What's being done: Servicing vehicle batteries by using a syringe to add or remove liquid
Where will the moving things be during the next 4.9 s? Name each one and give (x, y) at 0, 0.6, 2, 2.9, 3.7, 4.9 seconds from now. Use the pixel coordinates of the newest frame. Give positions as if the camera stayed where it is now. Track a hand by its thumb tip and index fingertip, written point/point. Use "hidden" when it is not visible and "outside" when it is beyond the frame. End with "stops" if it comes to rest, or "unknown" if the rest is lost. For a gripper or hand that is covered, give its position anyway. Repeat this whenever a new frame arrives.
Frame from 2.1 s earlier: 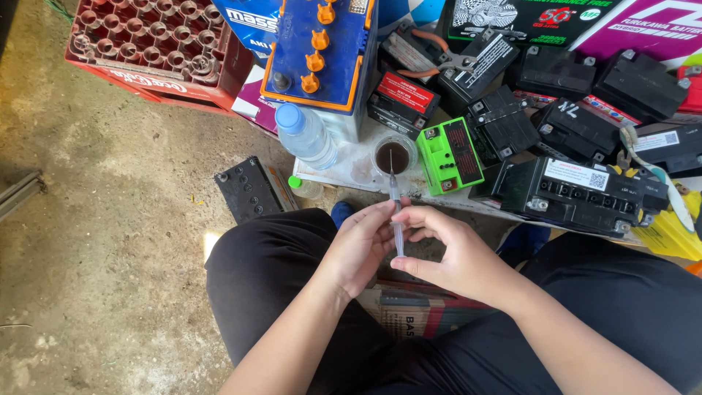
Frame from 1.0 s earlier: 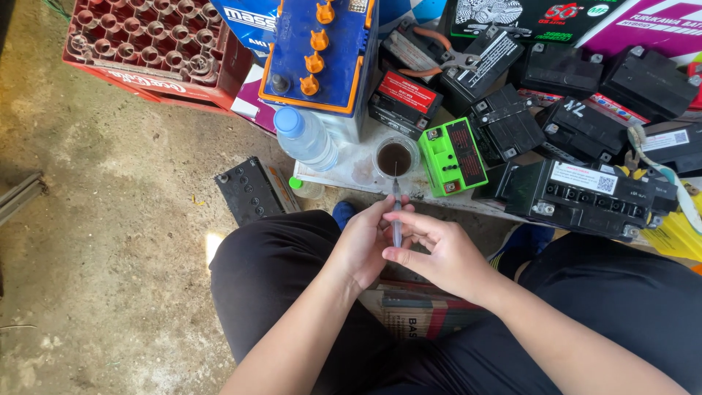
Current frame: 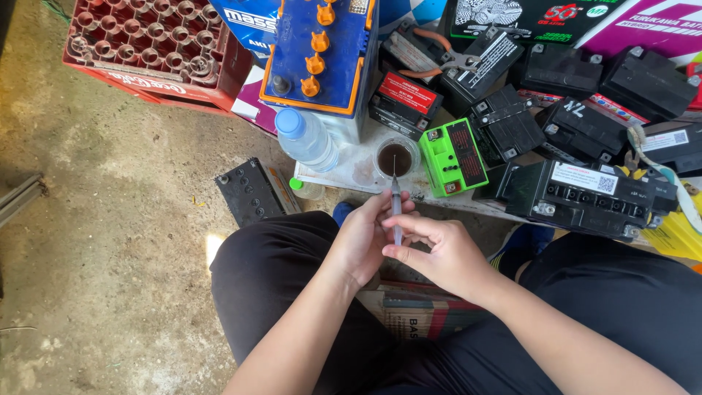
clear plastic syringe: (396, 208) (394, 214) (398, 209) (398, 201) (400, 201) (403, 228)
left hand: (389, 190)/(406, 192) (386, 180)/(395, 182) (395, 179)/(404, 183) (390, 172)/(400, 173) (393, 184)/(413, 193) (392, 182)/(406, 192)
right hand: (383, 254)/(382, 221) (385, 265)/(380, 234) (390, 246)/(385, 222) (394, 234)/(388, 216) (400, 225)/(395, 206) (405, 260)/(399, 258)

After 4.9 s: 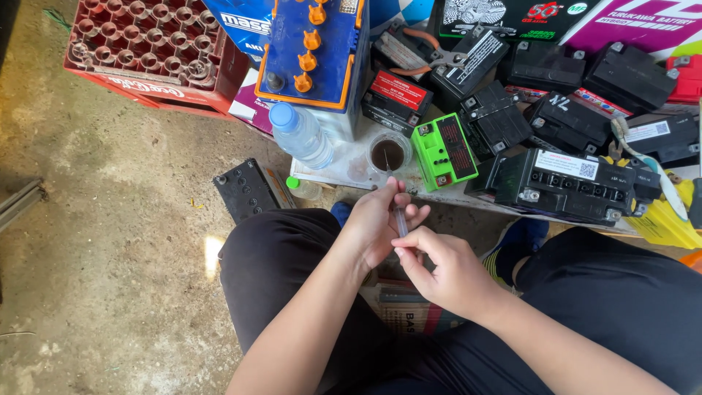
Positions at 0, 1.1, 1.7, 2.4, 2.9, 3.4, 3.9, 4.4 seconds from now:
clear plastic syringe: (400, 219) (402, 188) (480, 188) (651, 189) (642, 147) (583, 150) (580, 145) (583, 152)
left hand: (389, 176)/(403, 186) (396, 183)/(407, 196) (407, 189)/(431, 194) (495, 243)/(508, 238) (523, 126)/(529, 117) (531, 127)/(543, 115) (512, 127)/(526, 113) (535, 135)/(559, 110)
right hand: (403, 249)/(396, 247) (403, 230)/(417, 217) (419, 235)/(410, 208) (698, 185)/(680, 151) (668, 139)/(656, 111) (590, 155)/(579, 131) (591, 142)/(570, 119) (587, 153)/(574, 124)

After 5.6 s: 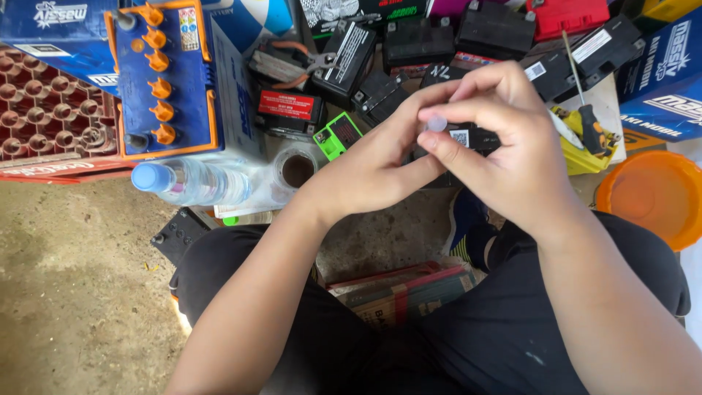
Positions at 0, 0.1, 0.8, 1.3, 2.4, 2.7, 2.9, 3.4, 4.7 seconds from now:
clear plastic syringe: (434, 126) (437, 121) (441, 118) (447, 116) (453, 121) (450, 126) (454, 124) (457, 110) (460, 119)
left hand: (440, 163)/(457, 88) (449, 167)/(461, 88) (457, 160)/(468, 130) (449, 170)/(468, 141) (442, 107)/(473, 121) (448, 112)/(484, 100) (447, 118)/(478, 105) (445, 128)/(464, 117) (445, 143)/(463, 122)
right hand: (426, 141)/(429, 118) (433, 135)/(435, 114) (424, 119)/(450, 102) (432, 116)/(439, 93) unknown

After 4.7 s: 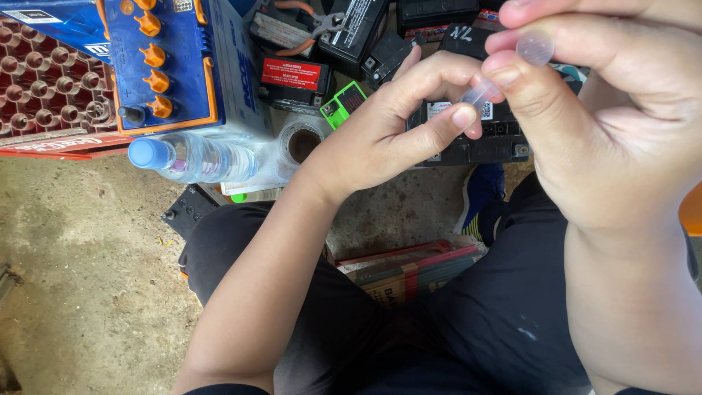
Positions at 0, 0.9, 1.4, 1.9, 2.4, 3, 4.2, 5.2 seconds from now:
clear plastic syringe: (486, 88) (499, 67) (504, 106) (467, 137) (446, 142) (452, 149) (307, 192) (255, 190)
left hand: (467, 117)/(489, 92) (455, 123)/(483, 91) (456, 158)/(493, 127) (447, 166)/(476, 156) (436, 155)/(465, 150) (437, 174)/(462, 155) (305, 211)/(307, 159) (271, 202)/(247, 171)
right hand: (492, 51)/(516, 38) (491, 64)/outside (514, 92)/(574, 17) (482, 118)/(482, 103) (445, 133)/(448, 115) (438, 149)/(447, 121) (354, 259)/(348, 250) (364, 253)/(363, 252)

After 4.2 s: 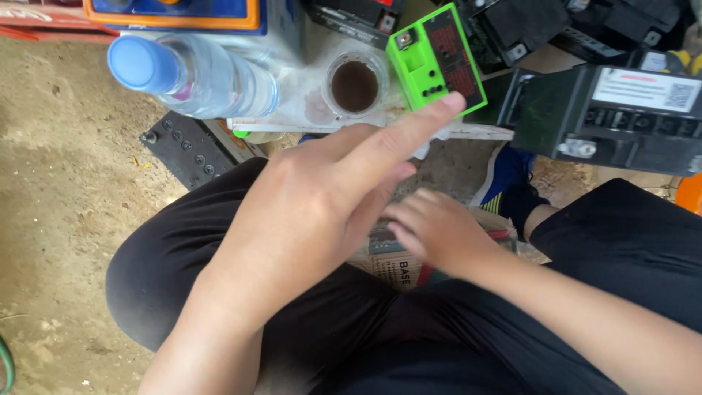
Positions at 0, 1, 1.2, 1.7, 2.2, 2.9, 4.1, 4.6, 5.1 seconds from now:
clear plastic syringe: (421, 149) (310, 128) (312, 130) (312, 138) (310, 147) hidden (509, 193) (605, 192) outside
syringe needle with dark hub: hidden hidden hidden hidden hidden hidden (604, 215) outside outside
left hand: (399, 175)/(449, 96) (331, 149)/(300, 98) (332, 152)/(303, 103) (332, 160)/(306, 109) (329, 169)/(304, 116) (390, 96)/(374, 25) (594, 237)/(658, 101) (666, 248)/outside outside
right hand: (397, 227)/(393, 216) (374, 208)/(373, 207) (369, 206)/(367, 204) (353, 210)/(351, 207) (334, 215)/(333, 211) (370, 228)/(361, 208) (591, 223)/outside outside outside

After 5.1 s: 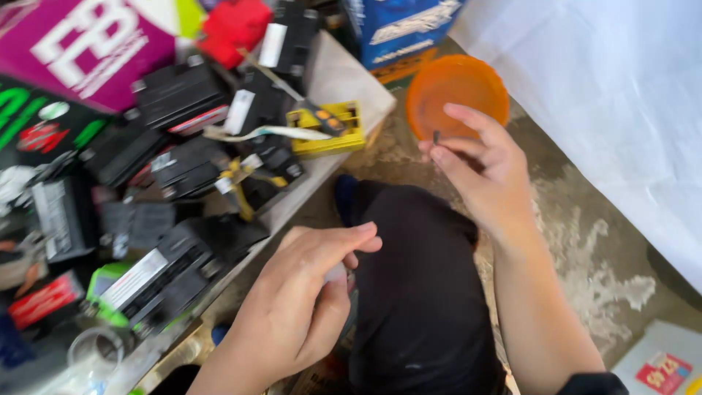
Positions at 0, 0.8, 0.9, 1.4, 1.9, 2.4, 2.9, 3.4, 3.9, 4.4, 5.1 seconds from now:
clear plastic syringe: (335, 274) (461, 68) (455, 70) (449, 73) (449, 79) (447, 78) (456, 83) (453, 83) (449, 132) (448, 150) (442, 155)
syringe needle with dark hub: (435, 139) (476, 112) (467, 108) (474, 105) (483, 101) (494, 97) (485, 118) (475, 149) hidden hidden hidden
left hand: (338, 282)/(368, 232) (480, 79)/(478, 30) (473, 78)/(469, 32) (463, 77)/(455, 32) (460, 84)/(455, 38) (462, 82)/(457, 39) (458, 80)/(452, 40) (469, 90)/(474, 65) (448, 140)/(469, 99) (439, 151)/(463, 123) (448, 143)/(431, 174)
right hand: (438, 159)/(451, 112) (472, 122)/(472, 102) (470, 120)/(469, 104) (468, 120)/(468, 113) (465, 123)/(464, 114) (498, 105)/(512, 83) (482, 129)/(488, 111) (472, 151)/(471, 144) (483, 159)/(468, 156) (446, 150)/(437, 165) (440, 164)/(431, 170)

